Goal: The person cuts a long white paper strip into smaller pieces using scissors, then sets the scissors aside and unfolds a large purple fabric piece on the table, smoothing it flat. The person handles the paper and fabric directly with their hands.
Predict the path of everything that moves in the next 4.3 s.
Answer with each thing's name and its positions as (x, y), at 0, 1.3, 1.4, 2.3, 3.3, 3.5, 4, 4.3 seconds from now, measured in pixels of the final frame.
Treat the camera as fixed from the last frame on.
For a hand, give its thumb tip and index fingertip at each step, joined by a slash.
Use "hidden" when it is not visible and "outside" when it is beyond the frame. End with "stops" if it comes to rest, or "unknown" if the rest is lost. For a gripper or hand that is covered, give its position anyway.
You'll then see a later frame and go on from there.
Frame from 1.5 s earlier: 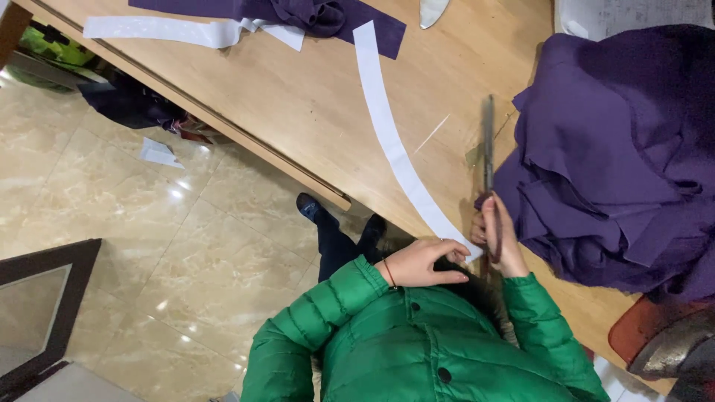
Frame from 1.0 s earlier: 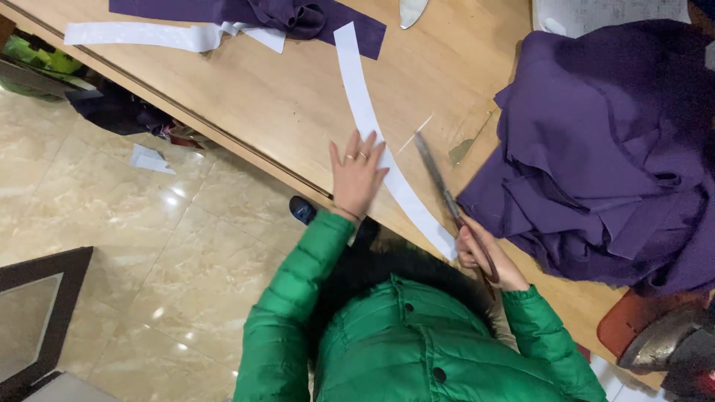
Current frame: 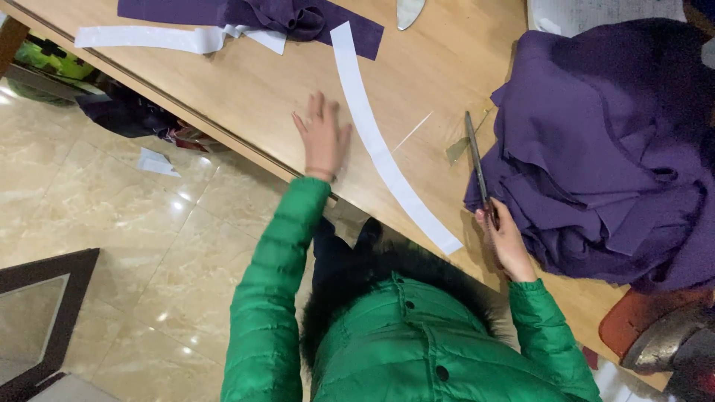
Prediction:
large tailor's scissors: (484, 192) (429, 187) (431, 185) (413, 199) stops
left hand: (349, 125)/(338, 105) (389, 163)/(372, 140) (394, 172)/(374, 149) (389, 172)/(383, 174) stops
right hand: (479, 210)/(488, 201) (438, 208)/(431, 196) (440, 208)/(432, 197) (431, 213)/(412, 221) (417, 215)/(410, 201) (415, 214)/(407, 201) (415, 212)/(403, 202) (420, 210)/(407, 204)

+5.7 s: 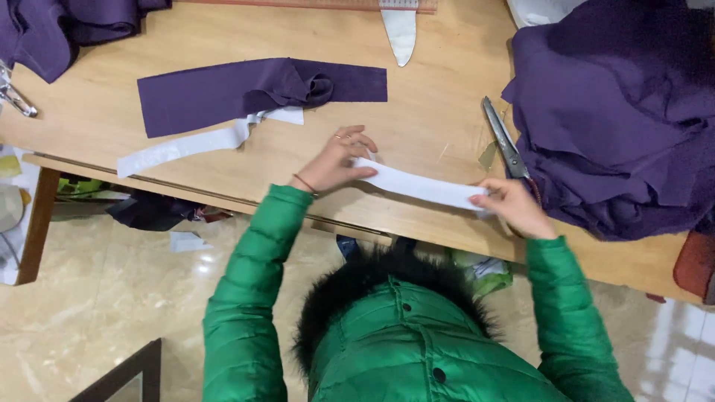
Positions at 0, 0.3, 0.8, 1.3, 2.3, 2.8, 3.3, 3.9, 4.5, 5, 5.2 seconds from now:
long curved white paper strip: (422, 189) (408, 173) (395, 153) (397, 155) (383, 151) (373, 146) (383, 145) (391, 140) (428, 121) (430, 117) (429, 114)
left hand: (376, 172)/(368, 166) (327, 162)/(320, 172) (340, 194)/(335, 198) (294, 203)/(289, 194) (281, 190)/(275, 188) (267, 168)/(254, 157) (289, 185)/(276, 168) (329, 210)/(319, 195) (380, 216)/(369, 203) (377, 214)/(369, 203) (379, 212)/(377, 191)
right hand: (472, 198)/(470, 196) (498, 172)/(499, 174) (478, 77)/(485, 41) (425, 176)/(434, 152) (393, 177)/(395, 150) (401, 185)/(405, 158) (439, 107)/(447, 107) (468, 98)/(473, 98) (481, 14)/(477, 15) (513, 169)/(526, 148) (523, 206)/(539, 183)

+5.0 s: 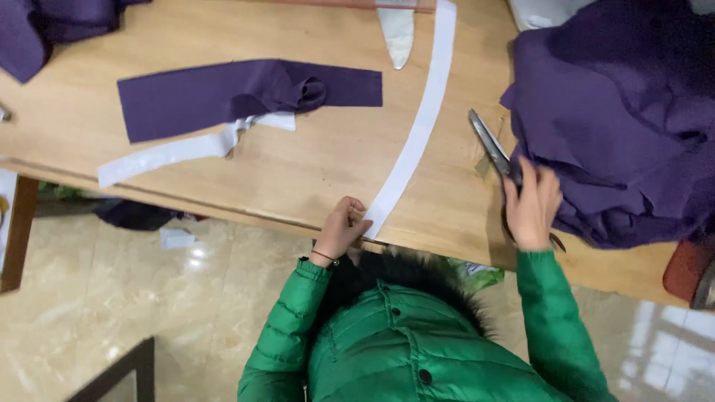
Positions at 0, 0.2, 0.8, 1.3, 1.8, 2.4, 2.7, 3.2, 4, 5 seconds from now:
large tailor's scissors: (505, 170) (508, 177) (453, 246) (386, 267) (393, 263) (406, 264) (397, 260) (396, 265) (396, 267) (398, 258)
long curved white paper strip: (423, 125) (423, 122) (415, 131) (414, 132) (414, 136) (415, 132) (414, 134) (417, 139) (418, 138) (408, 132)
thin white paper sliver: (400, 190) (400, 190) (400, 190) (400, 190) (418, 199) (471, 220) stops
left hand: (369, 224)/(361, 212) (371, 222)/(369, 200) (370, 227)/(381, 220) (362, 230)/(373, 228) (361, 220)/(373, 224) (361, 221)/(375, 219) (362, 218)/(373, 226) (375, 238)/(385, 244) (360, 262)/(374, 255) (351, 232)/(350, 225)
right hand: (508, 181)/(521, 160) (517, 217)/(533, 195) (426, 269)/(451, 258) (395, 294)/(376, 276) (408, 286)/(382, 267) (414, 290)/(394, 268) (405, 284)/(385, 263) (402, 290)/(381, 268) (401, 292)/(383, 268) (404, 278)/(389, 259)

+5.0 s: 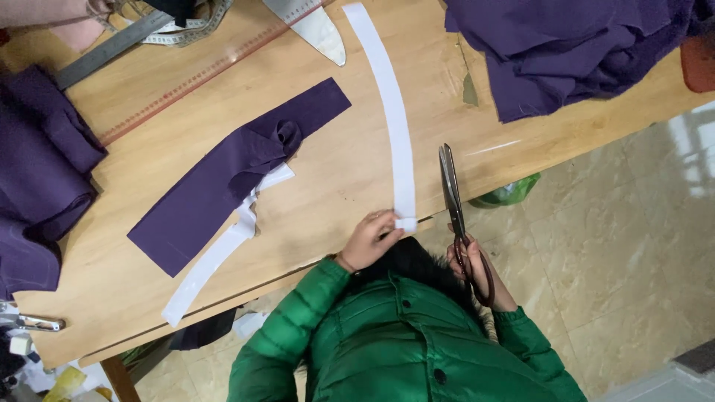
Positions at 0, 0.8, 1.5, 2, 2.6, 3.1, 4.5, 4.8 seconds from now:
large tailor's scissors: (458, 223) (479, 135) (421, 34) (422, 35) stops
long curved white paper strip: (395, 114) (388, 152) (369, 162) (328, 174) (342, 149) outside outside outside
crumpled white paper strip: (239, 230) (239, 230) (239, 230) (222, 262) (323, 186) outside outside outside
narrow tapered purple fabric piece: (237, 163) (237, 163) (237, 163) (237, 163) (237, 163) (250, 166) (227, 205) (218, 206)
left hand: (403, 229)/(399, 224) (347, 205)/(347, 208) (298, 238)/(297, 242) (264, 224)/(259, 231) (318, 196)/(304, 183) (178, 248)/(142, 258) (130, 273)/(125, 280) (126, 276)/(118, 285)
right hand: (474, 236)/(448, 229) (487, 145)/(479, 138) (429, 63)/(431, 26) (429, 70)/(434, 34) (341, 176)/(337, 170) outside (266, 176)/(268, 176) (279, 143)/(260, 133)

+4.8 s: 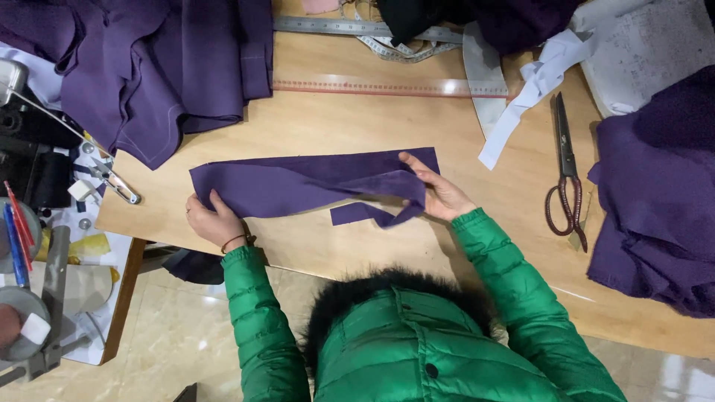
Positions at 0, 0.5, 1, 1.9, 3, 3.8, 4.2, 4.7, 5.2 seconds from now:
large tailor's scissors: (567, 168) (567, 168) (567, 168) (567, 168) (567, 168) (658, 115) (637, 49) (617, 71) (617, 71)
narrow tapered purple fabric piece: (313, 183) (320, 182) (320, 177) (373, 182) (431, 37) stops
large purple fabric piece: (666, 192) (666, 192) (666, 192) (666, 192) (666, 192) (666, 192) (666, 192) (685, 194) outside
white curved ruler: (485, 79) (485, 79) (485, 79) (485, 79) (485, 79) (488, 73) (480, 53) (489, 56) (489, 56)
left hand: (210, 191)/(199, 194) (209, 191)/(197, 194) (220, 187)/(210, 188) (363, 191)/(352, 172) (496, 248)/(505, 208) (517, 142)/(504, 117) (504, 113)/(498, 88) (513, 115)/(506, 123) (611, 229)/(600, 180)
right hand: (415, 175)/(401, 156) (443, 172)/(439, 163) (417, 166)/(425, 141) (386, 201)/(384, 175) (568, 251)/(584, 241) (656, 166)/(682, 133) (626, 89)/(651, 58) (672, 122)/outside outside

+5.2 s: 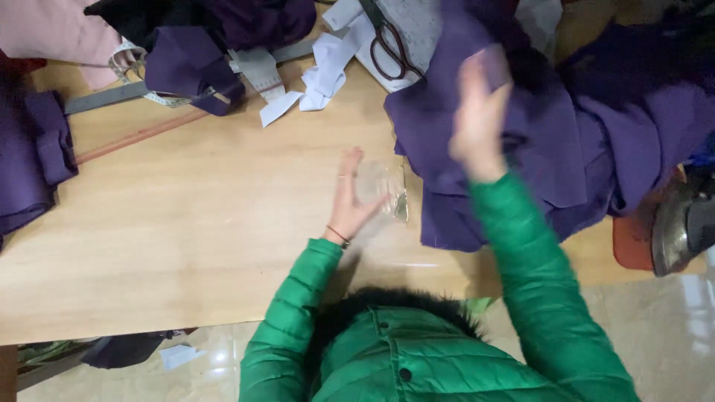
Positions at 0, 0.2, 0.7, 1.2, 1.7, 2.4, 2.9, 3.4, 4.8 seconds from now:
large purple fabric piece: (508, 117) (403, 153) (385, 188) (338, 177) (333, 178) (320, 195) (338, 193) (316, 196) (347, 181)
left hand: (389, 194)/(360, 153) (390, 214)/(363, 173) (216, 212)/(241, 201) (174, 239)/(143, 238) (281, 274)/(293, 290) (83, 309)/(91, 281) (154, 295)/(164, 310) (197, 259)/(208, 233) outside/(12, 205)
right hand: (475, 62)/(490, 62) (250, 254)/(235, 227) (336, 254)/(340, 228) (428, 267)/(460, 259) (378, 229)/(362, 225) (490, 262)/(462, 190) (515, 243)/(490, 187) (401, 247)/(388, 241) (538, 258)/(530, 209)

